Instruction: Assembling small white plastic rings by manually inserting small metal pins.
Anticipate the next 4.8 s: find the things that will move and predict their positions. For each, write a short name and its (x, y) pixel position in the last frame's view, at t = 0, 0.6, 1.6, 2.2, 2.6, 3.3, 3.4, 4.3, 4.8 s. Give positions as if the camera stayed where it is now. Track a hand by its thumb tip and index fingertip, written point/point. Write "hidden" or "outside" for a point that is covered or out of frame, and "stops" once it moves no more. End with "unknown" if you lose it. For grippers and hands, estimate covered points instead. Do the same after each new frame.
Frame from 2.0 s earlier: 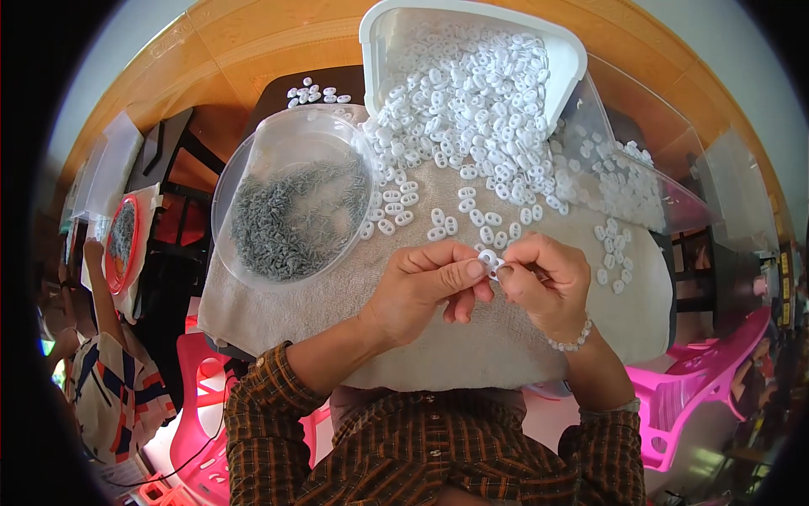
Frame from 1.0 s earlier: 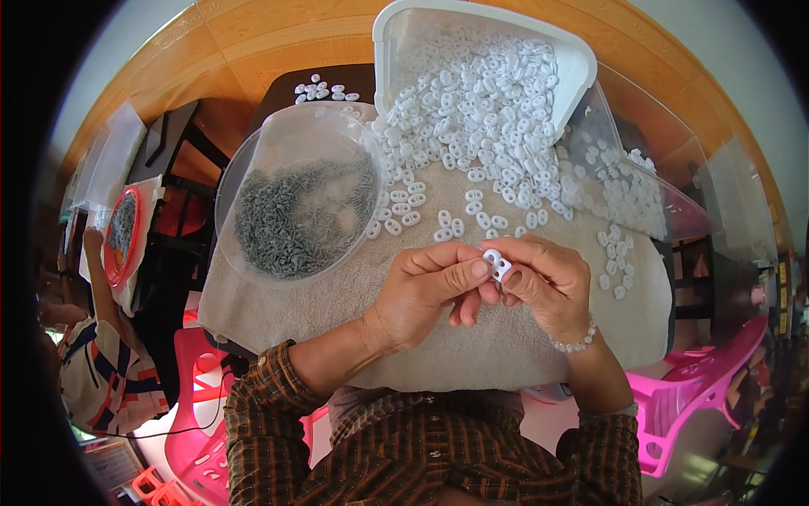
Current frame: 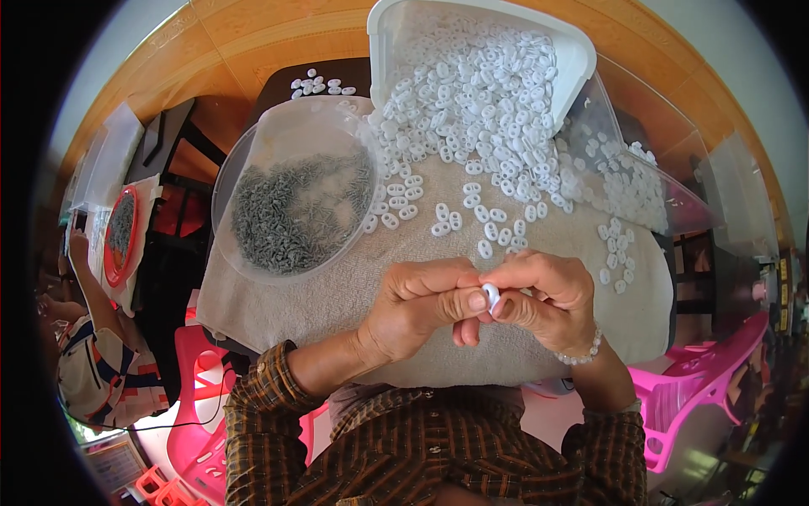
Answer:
white two-hole plastic toggle: (490, 296) (482, 257) hidden hidden hidden hidden hidden hidden hidden
left hand: (480, 293)/(492, 300) (466, 262)/(486, 263) (613, 256)/(609, 249) (414, 304)/(415, 294) (429, 263)/(436, 254) (420, 322)/(440, 301) (420, 327)/(441, 306) (385, 346)/(393, 338) (387, 332)/(392, 322)
right hand: (496, 308)/(485, 281) (487, 266)/(490, 248) (450, 274)/(444, 258) (501, 232)/(498, 233) (490, 240)/(483, 231) (487, 246)/(487, 243) (488, 245)/(486, 240) (484, 246)/(481, 243) (391, 244)/(388, 242)

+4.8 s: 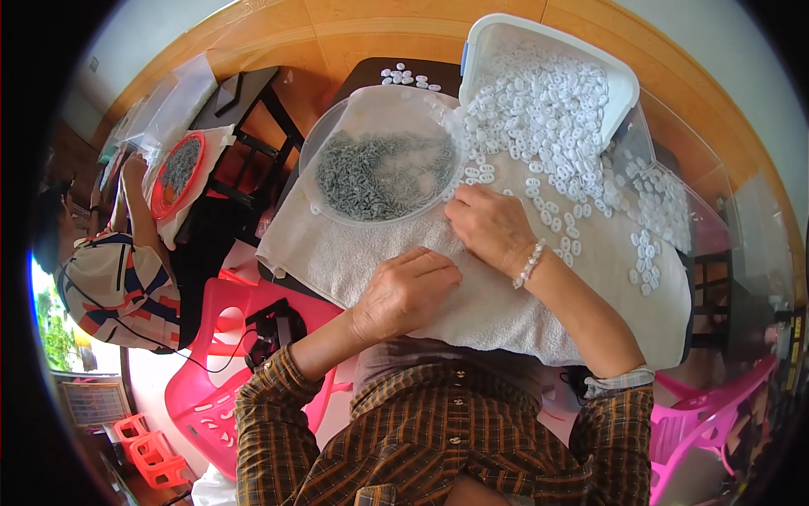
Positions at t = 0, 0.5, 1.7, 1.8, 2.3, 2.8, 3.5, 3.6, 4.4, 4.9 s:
small white plastic insert: hidden hidden (502, 159) (514, 179) (527, 213) (528, 216) (536, 229) stops
small metal spring pin: hidden (505, 238) hidden hidden hidden hidden (527, 234) (529, 234) hidden hidden
left hand: (446, 288)/(453, 278) (499, 238)/(500, 249) (525, 239)/(527, 240) (519, 226)/(521, 226) (512, 208)/(517, 208) (513, 215)/(520, 215) (519, 239)/(523, 231) (518, 239)/(522, 231) (517, 241)/(520, 234) (518, 234)/(522, 231)
right hand: (459, 216)/(457, 214) (511, 245)/(515, 235) (512, 161)/(515, 162) (527, 179)/(530, 180) (535, 217)/(535, 218) (535, 224)/(538, 222) (546, 233)/(550, 228) (547, 233)/(552, 227) (540, 234)/(545, 230) (539, 231)/(546, 231)

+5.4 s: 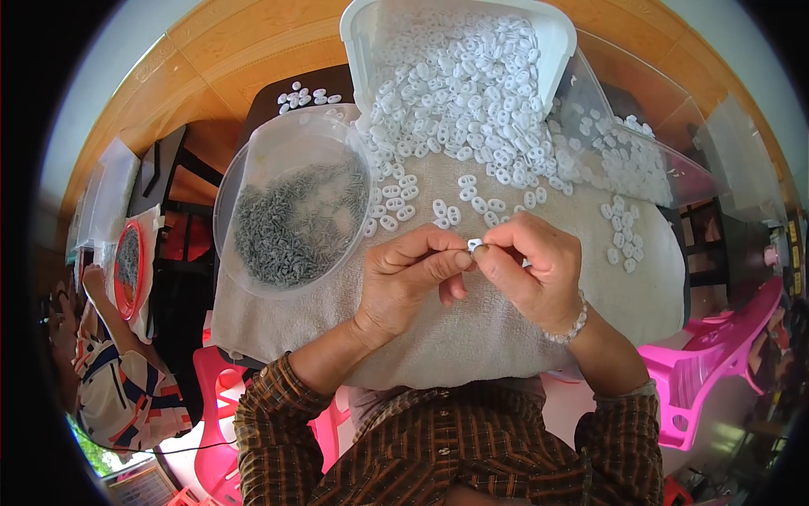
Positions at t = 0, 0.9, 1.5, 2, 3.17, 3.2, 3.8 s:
small white plastic insert: (475, 244) (477, 245) (471, 253) (495, 233) (505, 244) (506, 245) (496, 248)
small metal spring pin: hidden hidden hidden (481, 236) (491, 250) (492, 250) (483, 255)
left hand: (460, 257)/(465, 249) (459, 249)/(468, 259) (459, 260)/(461, 264) (460, 252)/(464, 240) (454, 251)/(462, 237) (454, 252)/(462, 239) (443, 237)/(465, 236)
right hand: (485, 248)/(490, 246) (487, 248)/(495, 247) (481, 257)/(488, 253) (503, 235)/(509, 236) (517, 245)/(517, 249) (517, 246)/(517, 249) (509, 250)/(508, 253)

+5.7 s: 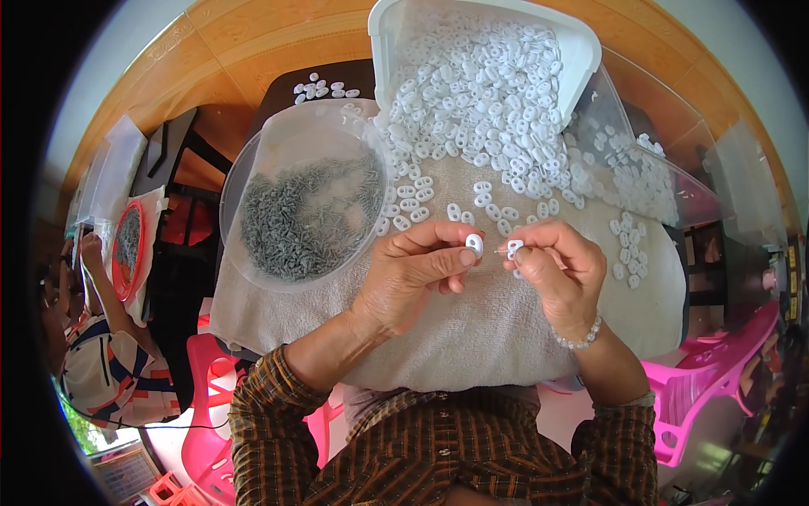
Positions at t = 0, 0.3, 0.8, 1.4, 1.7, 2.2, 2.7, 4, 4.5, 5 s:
small white plastic insert: (514, 248) (513, 250) (514, 253) (504, 269) (503, 271) (501, 271) (499, 269) (494, 263) stops
white oval plastic ring: (474, 244) (475, 248) (473, 252) (474, 260) stops
small metal spring pin: (501, 252) (498, 254) (498, 255) (491, 270) (492, 271) hidden hidden hidden hidden hidden
left hand: (467, 255)/(474, 235) (467, 262)/(474, 232) (470, 266)/(471, 238) (470, 268)/(469, 252) (471, 271)/(472, 250) (470, 272)/(469, 255) (472, 273)/(474, 254) stops
right hand: (523, 251)/(518, 249) (517, 254)/(519, 252) (523, 257)/(524, 253) (518, 272)/(525, 269) (518, 272)/(524, 271) (518, 272)/(523, 270) (517, 268)/(521, 272) (504, 268)/(511, 265) stops

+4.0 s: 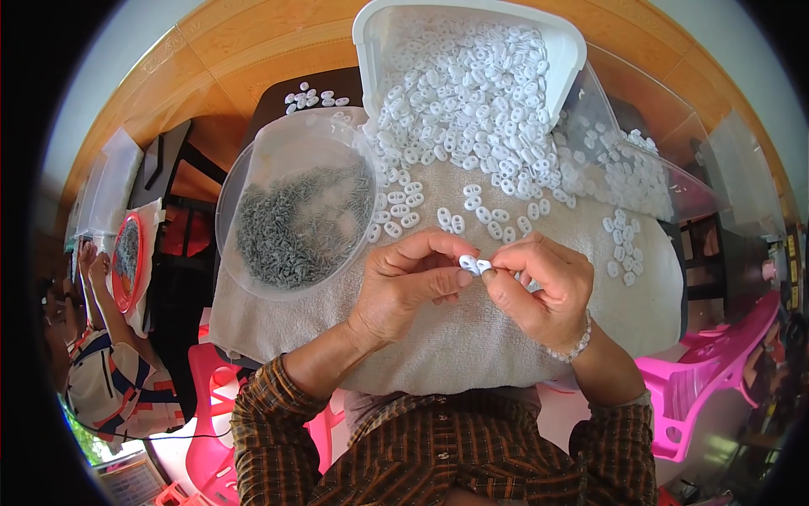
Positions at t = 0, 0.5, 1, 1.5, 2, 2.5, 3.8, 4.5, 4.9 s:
white oval plastic ring: (469, 263) (469, 262) (468, 261) (468, 265) (467, 264) (470, 264) (478, 273) (480, 276) (483, 279)
left hand: (466, 276)/(469, 255) (464, 275)/(469, 252) (464, 274)/(467, 253) (466, 278)/(470, 257) (465, 277)/(468, 256) (464, 276)/(468, 256) (472, 288)/(483, 250) (472, 292)/(478, 252) (474, 296)/(482, 257)
right hand: (494, 270)/(501, 267) (492, 271)/(500, 267) (493, 269)/(500, 265) (490, 269)/(499, 264) (490, 271)/(498, 266) (492, 264)/(498, 255) stops

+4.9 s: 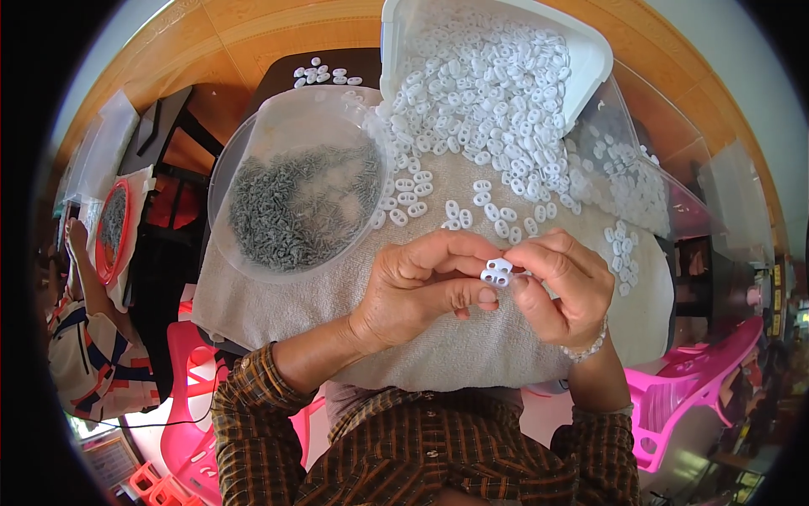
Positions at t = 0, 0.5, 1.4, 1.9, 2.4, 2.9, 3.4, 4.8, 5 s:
left hand: (483, 293)/(495, 255) (485, 297)/(491, 263) (485, 295)/(501, 260) (480, 288)/(494, 248) (480, 291)/(493, 258) (481, 300)/(497, 272) (477, 302)/(488, 270) (492, 320)/(494, 312) (492, 315)/(493, 308)
right hand: (518, 270)/(517, 253) (525, 268)/(527, 265) (522, 266)/(525, 264) (516, 277)/(517, 251) (506, 277)/(514, 255) (507, 284)/(513, 268) (504, 283)/(511, 267) (517, 181)/(514, 173) (489, 153)/(487, 147)

